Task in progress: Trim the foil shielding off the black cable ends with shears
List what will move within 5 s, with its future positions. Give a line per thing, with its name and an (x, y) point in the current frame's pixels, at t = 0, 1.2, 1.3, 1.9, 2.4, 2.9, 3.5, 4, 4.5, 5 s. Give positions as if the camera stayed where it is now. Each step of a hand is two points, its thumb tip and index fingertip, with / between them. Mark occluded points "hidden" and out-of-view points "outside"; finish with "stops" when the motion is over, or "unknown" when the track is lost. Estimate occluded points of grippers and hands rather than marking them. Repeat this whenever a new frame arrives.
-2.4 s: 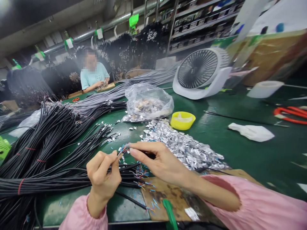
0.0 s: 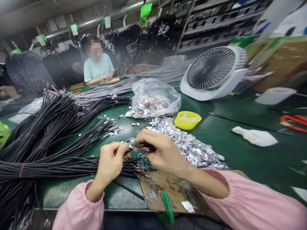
black thread-snip shears: (145, 148) (148, 147) (157, 136) (150, 134) (161, 129) (155, 129) (156, 138) (152, 152) (155, 143) (156, 144)
right hand: (134, 143)/(140, 148) (136, 137)/(145, 149) (144, 129)/(150, 142) (133, 135)/(143, 147) (135, 139)/(144, 143) (141, 130)/(141, 147) (135, 140)/(139, 148) (148, 149)/(137, 153) (139, 138)/(139, 143) (146, 140)/(141, 142)

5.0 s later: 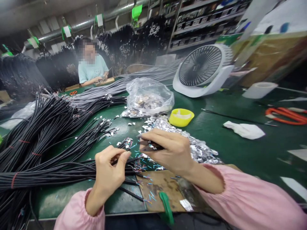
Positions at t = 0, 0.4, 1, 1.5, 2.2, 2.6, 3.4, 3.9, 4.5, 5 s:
black thread-snip shears: (153, 145) (146, 137) (151, 148) (149, 156) (154, 142) (153, 143) (156, 151) (153, 151) (147, 138) (155, 145)
left hand: (127, 151)/(130, 157) (129, 151)/(132, 156) (125, 150)/(127, 166) (127, 152)/(130, 161) (124, 150)/(126, 164) (127, 151)/(128, 165) (125, 150)/(128, 158) (127, 151)/(130, 158) (131, 155)/(133, 160) (126, 150)/(130, 158)
right hand: (142, 141)/(138, 143) (132, 149)/(136, 151) (134, 143)/(134, 149) (137, 151)/(133, 153) (137, 143)/(138, 150) (138, 147)/(139, 153) (138, 147)/(135, 149) (138, 147)/(133, 148) (139, 152)/(141, 156) (135, 149)/(128, 138)

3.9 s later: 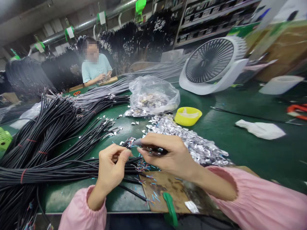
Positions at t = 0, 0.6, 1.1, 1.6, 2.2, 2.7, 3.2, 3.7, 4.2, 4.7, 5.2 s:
black thread-snip shears: (155, 150) (149, 137) (157, 145) (159, 148) (155, 146) (155, 153) (150, 134) (150, 133) (158, 139) (152, 140) (156, 145)
small bunch of black cables: (124, 146) (124, 147) (124, 145) (123, 146) (124, 146) (124, 147) (118, 150) (118, 150) hidden hidden hidden
small bunch of black cables: hidden hidden hidden hidden hidden hidden (97, 140) (112, 134) (123, 144) stops
left hand: (129, 151)/(132, 158) (133, 154)/(135, 159) (128, 149)/(132, 158) (128, 149)/(131, 157) (129, 148)/(132, 159) (132, 147)/(130, 160) (101, 145)/(102, 140) (119, 135)/(119, 135) (127, 144)/(131, 144) (125, 143)/(130, 146) (126, 143)/(130, 147)
right hand: (140, 147)/(135, 148) (140, 151)/(143, 155) (137, 148)/(129, 137) (139, 148)/(131, 138) (136, 147)/(126, 134) (145, 150)/(128, 139) (142, 133)/(131, 125) (138, 133)/(134, 133) (140, 135)/(138, 138) (138, 140)/(132, 132) (138, 139)/(130, 142)

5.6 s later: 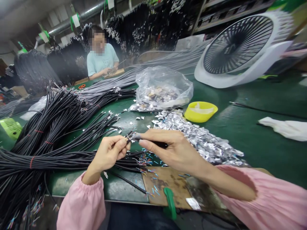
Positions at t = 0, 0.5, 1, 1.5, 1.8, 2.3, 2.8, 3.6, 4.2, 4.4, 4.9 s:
black thread-snip shears: (159, 144) (162, 141) (159, 144) (162, 145) (155, 130) (160, 148) (155, 155) (165, 146) (162, 141) (160, 140) (158, 141)
small bunch of black cables: (124, 139) (126, 139) (127, 140) (127, 139) (126, 138) (129, 144) (132, 157) (125, 144) (127, 142) (125, 139) (124, 143)
left hand: (131, 138)/(131, 151) (133, 142)/(135, 143) (135, 145)/(139, 149) (130, 140)/(135, 147) (130, 138)/(132, 151) (137, 144)/(138, 158) (150, 161)/(149, 170) (134, 145)/(137, 148) (130, 147)/(138, 152) (125, 145)/(132, 142) (124, 143)/(133, 134)
right hand: (139, 138)/(132, 142) (143, 139)/(142, 145) (147, 138)/(138, 141) (144, 139)/(142, 144) (134, 135)/(142, 139) (155, 144)/(140, 141) (167, 145)/(143, 139) (144, 140)/(141, 145) (141, 139)/(140, 140) (144, 137)/(137, 131) (143, 139)/(134, 133)

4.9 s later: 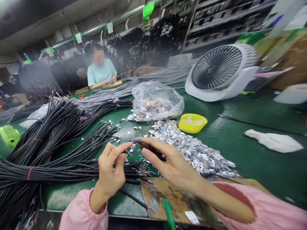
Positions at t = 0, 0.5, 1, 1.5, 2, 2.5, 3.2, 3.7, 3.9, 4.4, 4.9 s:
black thread-snip shears: (154, 151) (156, 158) (153, 163) (154, 155) (156, 160) (158, 157) (155, 160) (144, 145) (139, 142) (147, 129) (141, 139)
left hand: (122, 153)/(131, 144) (124, 154)/(124, 144) (125, 152)/(129, 148) (127, 156)/(130, 152) (127, 157)/(131, 154) (128, 154)/(127, 152) (128, 153)/(123, 171) (132, 155)/(135, 164) (126, 151)/(129, 155) (126, 147)/(123, 162) (127, 150)/(131, 157)
right hand: (141, 149)/(132, 143) (140, 155)/(129, 149) (144, 161)/(127, 149) (140, 151)/(132, 150) (138, 153)/(130, 157) (140, 150)/(133, 153) (138, 153)/(132, 157) (132, 154)/(138, 158) (127, 149)/(132, 149) (135, 133)/(137, 136) (126, 145)/(131, 147)

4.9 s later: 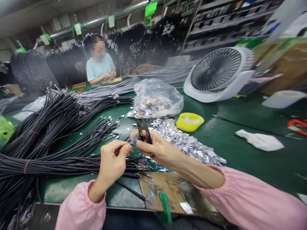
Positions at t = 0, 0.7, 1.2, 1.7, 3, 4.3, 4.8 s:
black thread-snip shears: (144, 133) (147, 124) (149, 133) (142, 152) (153, 139) (149, 159) (153, 150)
small bunch of black cables: (122, 148) (121, 141) (122, 147) (126, 143) (123, 151) (122, 156) (127, 154)
left hand: (128, 145)/(132, 151) (127, 137)/(120, 153) (130, 141)/(128, 152) (130, 143)/(123, 160) (130, 150)/(131, 161) (129, 154)/(129, 170) (133, 149)/(132, 165)
right hand: (130, 139)/(133, 141) (134, 132)/(136, 134) (134, 136)/(139, 140) (140, 148)/(136, 156) (143, 144)/(141, 150) (142, 154)/(134, 159) (140, 146)/(142, 154)

